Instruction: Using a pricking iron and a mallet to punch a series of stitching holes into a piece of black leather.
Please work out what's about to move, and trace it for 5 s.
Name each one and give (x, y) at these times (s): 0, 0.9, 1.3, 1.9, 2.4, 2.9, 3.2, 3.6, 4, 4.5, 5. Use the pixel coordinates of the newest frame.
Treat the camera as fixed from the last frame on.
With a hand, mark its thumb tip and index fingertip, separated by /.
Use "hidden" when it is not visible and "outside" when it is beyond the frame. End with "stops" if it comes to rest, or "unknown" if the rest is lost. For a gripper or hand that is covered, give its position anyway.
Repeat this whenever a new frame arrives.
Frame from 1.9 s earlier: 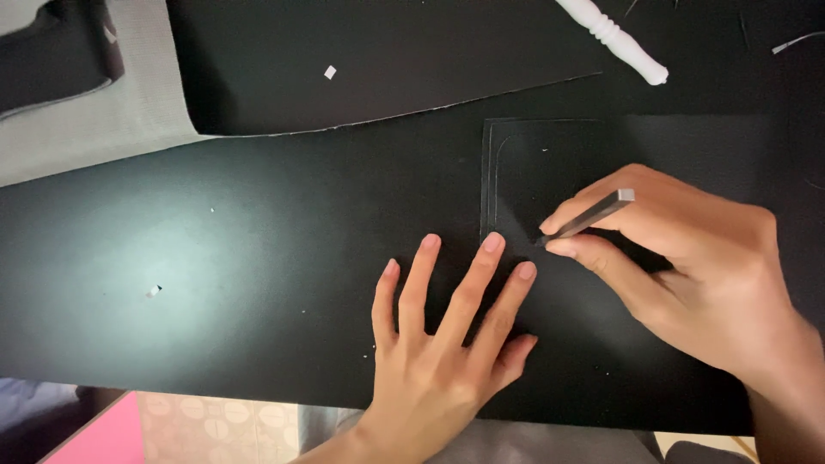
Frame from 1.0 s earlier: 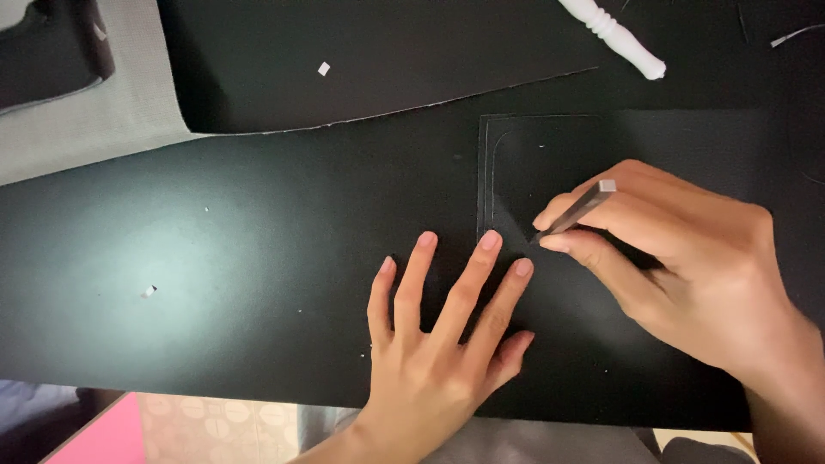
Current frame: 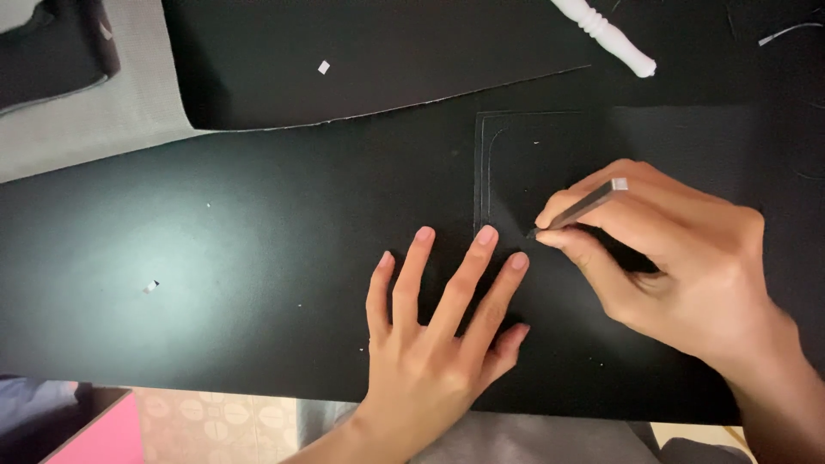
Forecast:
metal pricking iron: (579, 209) (586, 212) (611, 220) (649, 177) (643, 208) (636, 211) (624, 206) (610, 201) (610, 209) (607, 204) (608, 197)
left hand: (523, 316)/(521, 258) (515, 323)/(518, 272) (515, 321)/(515, 268) (536, 334)/(543, 297) (554, 335)/(567, 297) (539, 319)/(519, 254) (537, 320)/(514, 251) (539, 321)/(506, 248) stops
right hand: (550, 211)/(557, 241) (556, 220)/(553, 241) (556, 224)/(562, 236) (584, 224)/(587, 185) (592, 231)/(606, 207) (574, 237)/(562, 219) (570, 232)/(552, 214) (566, 227)/(545, 211) (564, 231)/(544, 217) (564, 224)/(548, 217) (564, 216)/(552, 218)

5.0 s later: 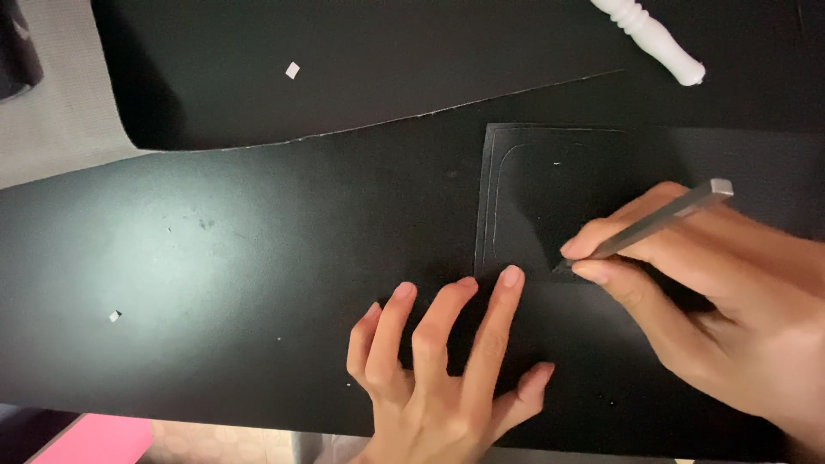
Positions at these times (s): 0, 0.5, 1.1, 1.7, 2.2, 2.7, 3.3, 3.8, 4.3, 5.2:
metal pricking iron: (642, 229) (645, 231) (642, 237) (642, 236) (632, 229) (631, 257) (650, 340) (652, 332) (610, 321) (550, 230)
white mallet: (628, 15) (628, 15) (628, 15) (628, 15) (628, 15) (628, 15) (628, 15) (701, 50) outside (553, 276)
left hand: (552, 373)/(512, 278) (552, 371)/(512, 276) (552, 370)/(513, 275) (545, 365)/(511, 274) (536, 356)/(512, 274) (525, 341)/(523, 291) (622, 343)/(618, 353) (620, 340)/(632, 342) (616, 331)/(613, 322) (543, 342)/(542, 312)
right hand: (586, 248)/(571, 249) (586, 250)/(571, 249) (586, 249)/(572, 252) (591, 244)/(580, 261) (579, 245)/(583, 264) (587, 264)/(596, 296) (674, 94)/(716, 13) outside outside/(807, 275) (571, 272)/(570, 250)

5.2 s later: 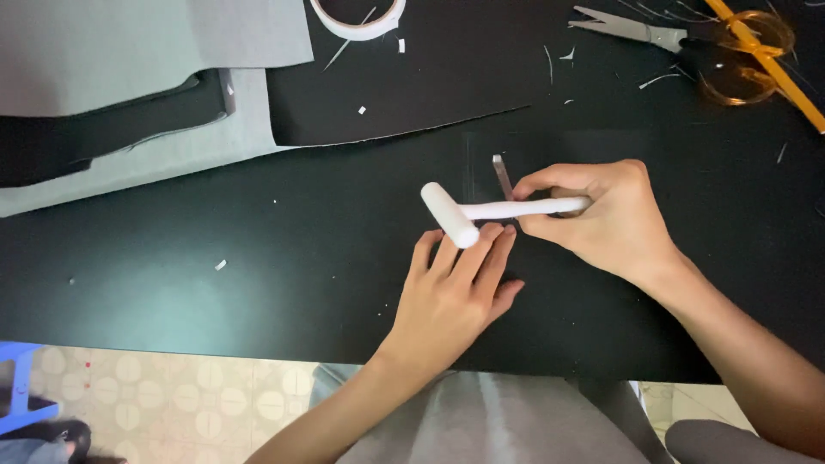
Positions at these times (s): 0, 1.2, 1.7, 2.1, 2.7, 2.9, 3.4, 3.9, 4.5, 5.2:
metal pricking iron: (505, 186) (534, 142) (730, 222) (677, 255) (663, 262) (650, 262) (647, 283) (624, 315) (616, 305) (617, 314)
white mallet: (509, 209) (568, 128) stops
black leather wallet piece with card pockets: (548, 157) (548, 184) (578, 206) (504, 205) (509, 196) stops
left hand: (515, 272)/(506, 233) (524, 282)/(513, 245) (550, 316)/(555, 274) (538, 318)/(542, 277) (530, 309)/(543, 271) (529, 307)/(543, 272) (529, 313)/(546, 277) (535, 309)/(546, 276) stops
right hand: (522, 212)/(518, 196) (551, 158)/(550, 157) (745, 223)/(743, 206) (695, 261)/(689, 256) (646, 265)/(682, 249) (656, 262)/(672, 258) (649, 295)/(635, 283) (649, 327)/(627, 289) (640, 322)/(606, 282) (662, 347)/(610, 286)

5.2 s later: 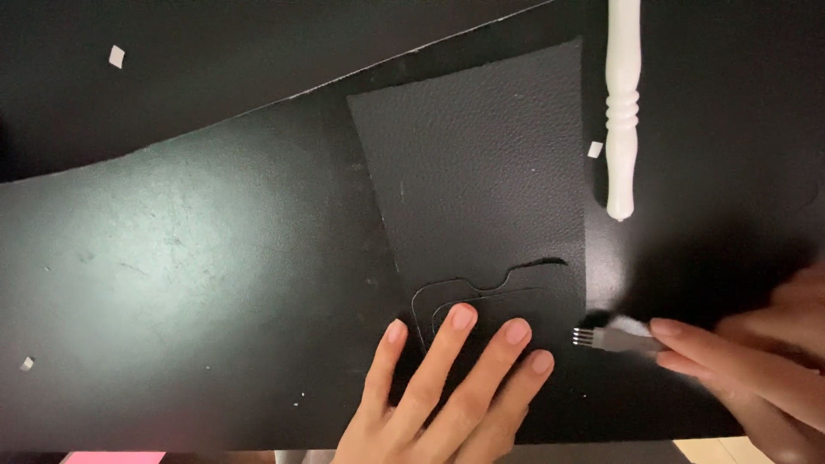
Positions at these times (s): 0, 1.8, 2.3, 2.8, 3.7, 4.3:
metal pricking iron: (644, 344) (622, 348) (598, 381) (569, 422) outside (718, 420)
left hand: (526, 383)/(548, 349) (529, 391)/(557, 350) (613, 356)/(609, 356) (575, 333)/(590, 373) (602, 377)/(596, 379) (547, 375)/(552, 354)
right hand: (701, 392)/(641, 311) (640, 387)/(660, 359) (666, 411)/outside (776, 316)/outside (606, 461)/(615, 431) (616, 365)/(625, 382)

